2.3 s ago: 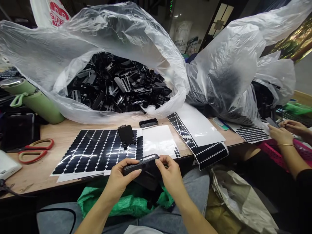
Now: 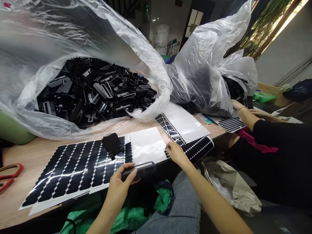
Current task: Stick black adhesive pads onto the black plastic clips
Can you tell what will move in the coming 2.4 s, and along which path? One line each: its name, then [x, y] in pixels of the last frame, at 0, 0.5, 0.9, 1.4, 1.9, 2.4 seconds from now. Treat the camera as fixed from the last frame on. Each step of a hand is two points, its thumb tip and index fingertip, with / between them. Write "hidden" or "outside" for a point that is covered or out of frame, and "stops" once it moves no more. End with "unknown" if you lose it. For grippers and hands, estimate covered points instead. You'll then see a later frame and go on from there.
black plastic clip: [139, 171] [138, 169] [134, 173] [120, 174] [106, 178] [109, 179]
left hand: [137, 169]/[135, 165] [135, 169]/[133, 163] [135, 172]/[132, 166] [117, 174]/[114, 170] [102, 179]/[99, 176] [102, 181]/[102, 175]
right hand: [167, 148]/[166, 148] [151, 160]/[150, 162] [143, 166]/[142, 170] [132, 148]/[135, 144] [124, 149]/[122, 150] [123, 168]/[129, 171]

